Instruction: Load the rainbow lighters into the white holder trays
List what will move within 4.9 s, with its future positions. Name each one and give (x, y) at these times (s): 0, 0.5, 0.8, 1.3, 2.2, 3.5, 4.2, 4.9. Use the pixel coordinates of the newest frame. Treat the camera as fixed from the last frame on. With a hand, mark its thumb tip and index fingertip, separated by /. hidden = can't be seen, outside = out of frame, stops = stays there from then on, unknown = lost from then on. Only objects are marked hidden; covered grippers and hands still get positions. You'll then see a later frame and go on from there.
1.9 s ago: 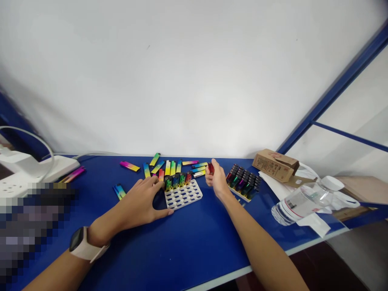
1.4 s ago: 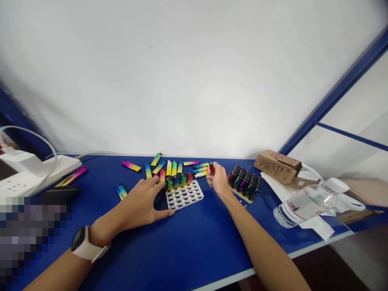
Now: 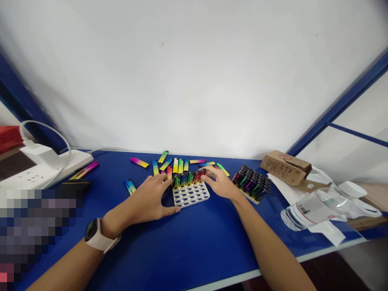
blue and gold lighter: hidden (212, 171) (215, 166) (213, 164) (212, 172) (182, 184) (179, 185) (179, 185)
red and gold lighter: hidden hidden hidden hidden hidden (221, 174) (216, 176) (213, 177)
left hand: (180, 207)/(175, 183) (178, 208)/(174, 184) (179, 208)/(174, 183) (184, 206)/(174, 186) (185, 204)/(177, 184) (186, 208)/(181, 189) (185, 208)/(177, 188) (184, 208)/(176, 187)
right hand: (201, 176)/(198, 170) (209, 176)/(207, 178) (216, 162)/(214, 163) (213, 161)/(211, 168) (213, 163)/(211, 178) (186, 187)/(185, 180) (217, 173)/(215, 171) (214, 179)/(214, 179)

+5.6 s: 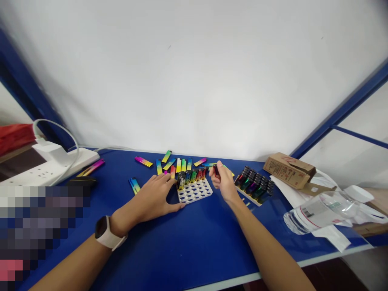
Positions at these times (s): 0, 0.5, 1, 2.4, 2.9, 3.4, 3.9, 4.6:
red and gold lighter: (216, 171) (216, 174) (210, 171) (191, 182) stops
green and gold lighter: (229, 171) (229, 171) (229, 171) (229, 171) (224, 167) (220, 174) (226, 162) (222, 171)
right hand: (217, 161)/(212, 175) (216, 164)/(214, 179) (207, 171)/(206, 173) (199, 181)/(194, 183) (223, 179)/(223, 166) (223, 180)/(221, 174) (222, 159)/(218, 164) (222, 162)/(219, 175)

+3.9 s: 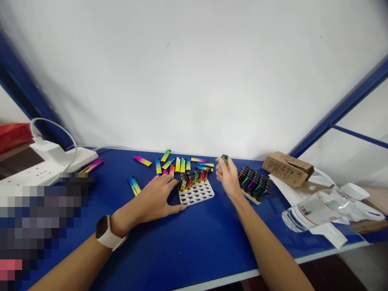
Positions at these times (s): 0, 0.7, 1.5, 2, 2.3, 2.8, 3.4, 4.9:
green and gold lighter: (225, 161) (221, 170) (197, 179) stops
blue and gold lighter: (205, 168) (205, 168) (205, 168) (205, 168) (203, 168) (220, 162) (222, 166) (205, 177)
right hand: (221, 158)/(217, 163) (221, 161)/(218, 174) (198, 181)/(197, 174) (211, 169)/(206, 167) (209, 174)/(204, 171) (220, 162)/(220, 163) (227, 156)/(218, 170) (205, 179)/(202, 173)

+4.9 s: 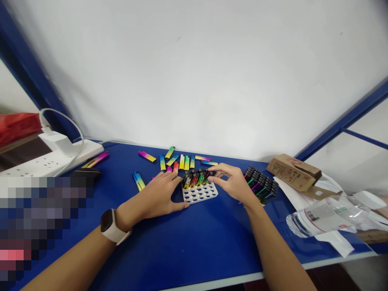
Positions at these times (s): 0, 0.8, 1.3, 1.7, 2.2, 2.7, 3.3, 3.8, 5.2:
blue and gold lighter: (210, 163) (208, 163) (213, 168) (226, 159) (231, 165) (232, 166) (225, 165) (215, 175) (212, 177)
purple and gold lighter: (203, 158) (203, 158) (203, 158) (203, 158) (203, 158) (203, 158) (203, 158) (203, 158) (217, 169)
right hand: (210, 177)/(207, 172) (216, 171)/(209, 162) (214, 173)/(209, 171) (226, 159)/(223, 164) (237, 154)/(226, 165) (233, 157)/(230, 170) (223, 163)/(221, 167) (218, 174)/(217, 169) (219, 172)/(219, 171)

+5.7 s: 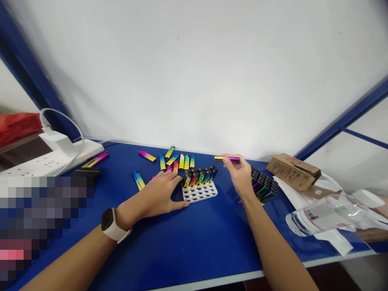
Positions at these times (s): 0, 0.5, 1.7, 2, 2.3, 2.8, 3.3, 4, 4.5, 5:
purple and gold lighter: (227, 158) (233, 158) (230, 161) (202, 175) (189, 183) stops
red and gold lighter: (176, 167) (176, 167) (176, 167) (176, 167) (176, 167) (176, 167) (175, 185) (175, 187) (179, 199) (202, 182)
purple and gold lighter: (169, 169) (169, 169) (169, 169) (169, 169) (169, 169) (170, 177) (171, 186) (171, 187) (176, 178) (171, 184)
left hand: (190, 204)/(183, 184) (189, 204)/(183, 183) (190, 204)/(182, 187) (190, 204)/(183, 186) (189, 206)/(183, 185) (188, 198)/(183, 175) (186, 193)/(178, 176) (181, 210)/(179, 180) (189, 209)/(181, 184) (188, 204)/(179, 178)
right hand: (225, 158)/(225, 158) (232, 156)/(228, 159) (231, 157)/(227, 159) (204, 177)/(205, 177) (192, 186)/(192, 181) (197, 184)/(193, 181) (202, 181)/(198, 183) (200, 182)/(197, 185) (186, 196)/(189, 199) (208, 172)/(205, 177)

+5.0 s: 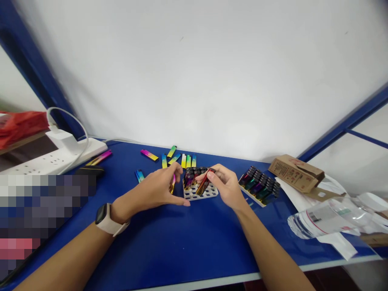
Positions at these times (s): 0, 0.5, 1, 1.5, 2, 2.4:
red and gold lighter: (204, 182) (217, 174) (217, 177) (209, 173) (199, 178) (195, 181)
left hand: (190, 203)/(181, 178) (189, 199)/(188, 175) (189, 199)/(188, 175) (187, 200)/(188, 175) (178, 193)/(182, 174) (178, 194)/(184, 172)
right hand: (210, 172)/(206, 176) (220, 162)/(210, 178) (218, 166)/(215, 185) (208, 174)/(206, 177) (202, 180)/(202, 178) (199, 182)/(198, 178)

